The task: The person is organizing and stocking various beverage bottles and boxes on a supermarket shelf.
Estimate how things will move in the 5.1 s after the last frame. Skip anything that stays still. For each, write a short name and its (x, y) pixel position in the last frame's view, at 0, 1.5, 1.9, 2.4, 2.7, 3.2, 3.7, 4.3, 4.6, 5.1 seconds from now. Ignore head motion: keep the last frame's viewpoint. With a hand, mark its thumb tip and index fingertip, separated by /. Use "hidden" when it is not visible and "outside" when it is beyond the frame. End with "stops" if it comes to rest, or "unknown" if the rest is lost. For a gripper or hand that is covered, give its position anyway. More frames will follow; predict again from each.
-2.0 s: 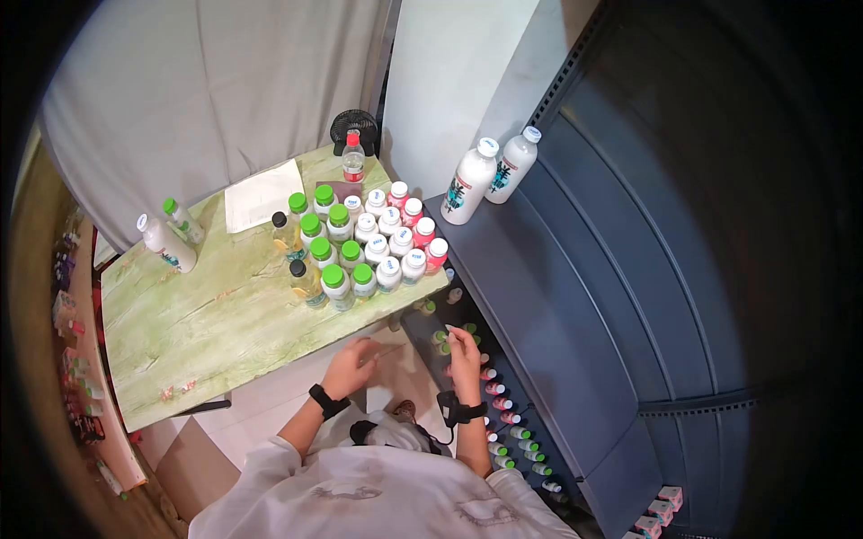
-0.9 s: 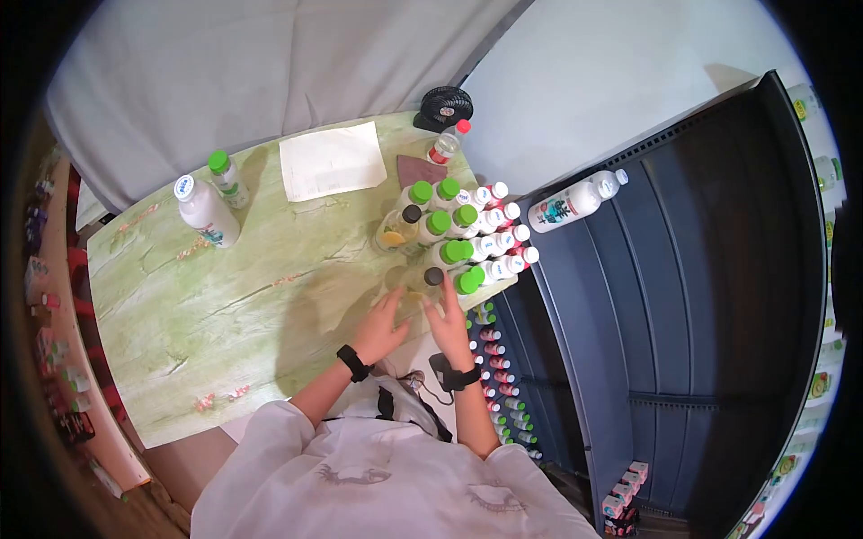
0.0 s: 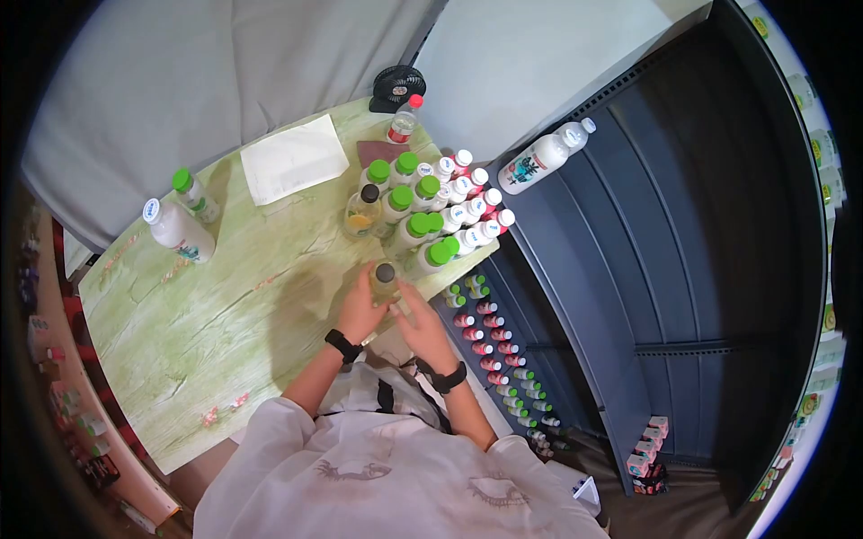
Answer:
yellow drink bottle with black cap: (383, 284) (540, 325) (575, 304) (582, 252) (576, 229) (582, 204) (585, 189) (580, 184) stops
left hand: (392, 300)/(371, 259) (550, 344)/(550, 314) (581, 316)/(587, 289) (587, 264)/(590, 235) (580, 239)/(581, 212) (582, 208)/(581, 186) (583, 200)/(580, 173) (576, 213)/(567, 189) (582, 199)/(579, 185) (566, 171)/(550, 132)
right hand: (394, 311)/(400, 280) (554, 338)/(559, 313) (584, 315)/(592, 293) (589, 261)/(596, 245) (582, 237)/(587, 223) (578, 208)/(585, 199) (582, 191)/(589, 182) (583, 182)/(587, 175) stops

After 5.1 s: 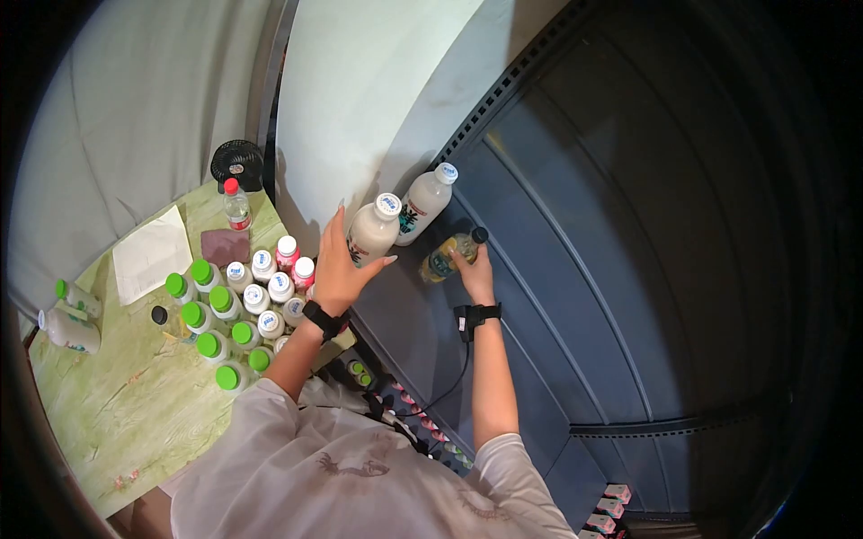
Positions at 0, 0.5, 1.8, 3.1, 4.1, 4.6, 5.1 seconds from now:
yellow drink bottle with black cap: (173, 325) (173, 325) (173, 325) (172, 331) (180, 371) (203, 429) (310, 444)
left hand: (383, 257)/(344, 207) (380, 262)/(352, 220) (392, 345)/(383, 314) (158, 354)/(147, 335) (181, 393)/(158, 365) (211, 454)/(182, 422) (323, 478)/(301, 446)
right hand: (453, 251)/(466, 241) (452, 252)/(465, 245) (477, 396)/(482, 375) (238, 404)/(240, 385) (188, 415)/(189, 389) (222, 464)/(213, 424) (325, 481)/(320, 448)

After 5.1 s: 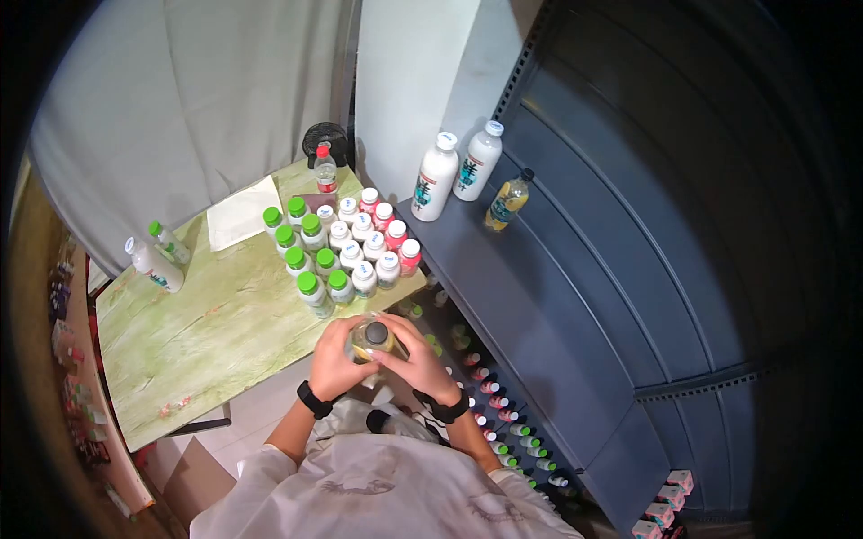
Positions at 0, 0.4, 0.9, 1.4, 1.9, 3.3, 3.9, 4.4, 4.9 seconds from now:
yellow drink bottle with black cap: (371, 341) (440, 334) (474, 280) (469, 241) (465, 218) (472, 215) stops
left hand: (376, 361)/(361, 321) (436, 355)/(438, 315) (469, 301)/(481, 267) (463, 260)/(467, 222) (454, 265)/(445, 232) (464, 242)/(455, 210) (466, 242)/(458, 206) (459, 250)/(448, 213) (474, 241)/(457, 216)
right hand: (377, 355)/(379, 319) (438, 345)/(446, 317) (469, 290)/(482, 268) (465, 250)/(482, 237) (461, 217)/(480, 210) (507, 191)/(529, 179) (512, 202)/(534, 193) (508, 276)/(519, 260) (515, 353)/(521, 342)

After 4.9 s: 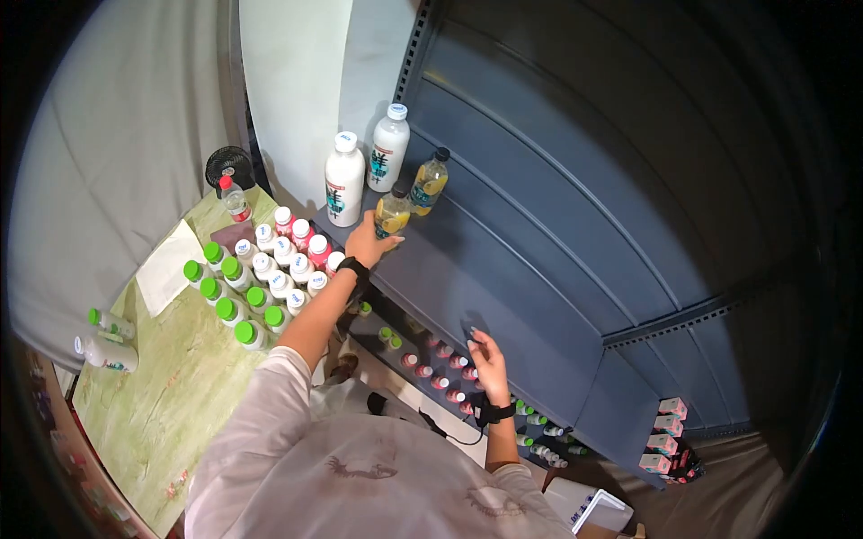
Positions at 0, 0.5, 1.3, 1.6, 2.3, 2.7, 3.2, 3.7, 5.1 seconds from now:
white bottle with green cap: (254, 337) (254, 337) (254, 337) (254, 337) (252, 348) (246, 361) (241, 363) (270, 353) (465, 218)
left hand: (400, 239)/(376, 216) (400, 241)/(375, 218) (373, 329)/(352, 290) (303, 376)/(300, 351) (245, 377)/(234, 348) (251, 373)/(238, 342) (252, 373)/(237, 342) (278, 366)/(260, 338) (462, 247)/(446, 217)
right hand: (471, 344)/(474, 330) (481, 380)/(482, 368) (436, 381)/(440, 366) (351, 361)/(352, 343) (250, 363)/(252, 326) (241, 378)/(244, 350) (237, 382)/(243, 355) (262, 363)/(273, 335) (462, 216)/(471, 195)

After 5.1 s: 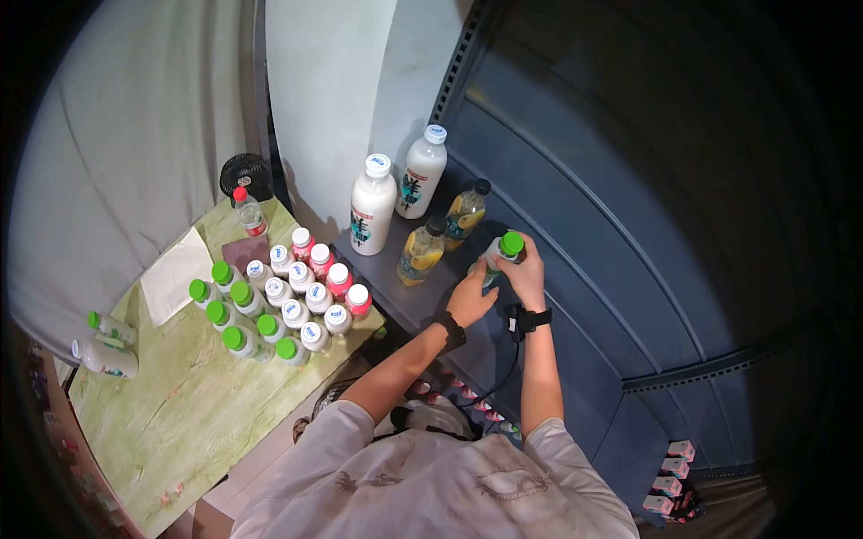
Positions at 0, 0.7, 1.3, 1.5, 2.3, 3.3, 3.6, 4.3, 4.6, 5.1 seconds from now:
left hand: (496, 290)/(480, 255) (502, 292)/(490, 257) (500, 291)/(490, 258) (499, 290)/(490, 258) (403, 297)/(403, 279) (197, 284)/(199, 271) (160, 279)/(162, 265) (120, 201)/(126, 195) (150, 208)/(156, 205) (170, 209)/(175, 207)
right hand: (499, 257)/(510, 234) (507, 243)/(520, 226) (507, 244)/(527, 221) (507, 245)/(526, 223) (445, 258)/(459, 229) (235, 235)/(235, 215) (204, 221)/(206, 203) (214, 128)/(220, 124) (223, 136)/(229, 134) (234, 152)/(235, 154)

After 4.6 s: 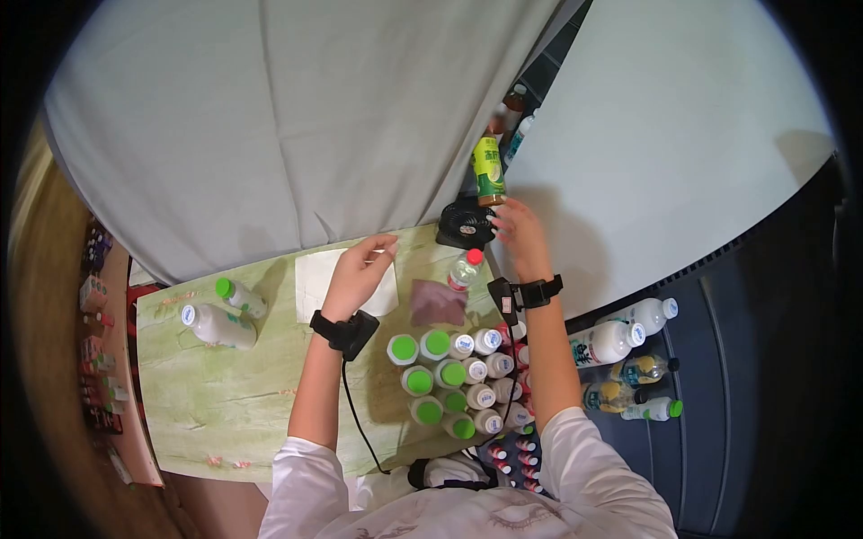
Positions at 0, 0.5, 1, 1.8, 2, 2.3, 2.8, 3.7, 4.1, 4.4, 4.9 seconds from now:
left hand: (392, 249)/(395, 241) (405, 249)/(405, 243) (413, 277)/(414, 272) (398, 312)/(399, 303) (390, 340)/(387, 323) (386, 399)/(381, 381) (406, 460)/(403, 445) (342, 443)/(345, 432) (333, 446)/(339, 435) (345, 448)/(351, 437) (389, 434)/(396, 415)
right hand: (505, 207)/(504, 200) (492, 214)/(486, 211) (498, 218)/(497, 220) (489, 218)/(489, 214) (501, 246)/(492, 237) (514, 373)/(501, 357) (502, 448)/(490, 436) (426, 430)/(444, 408) (418, 420)/(445, 401) (410, 415)/(437, 404) (413, 414)/(438, 405)

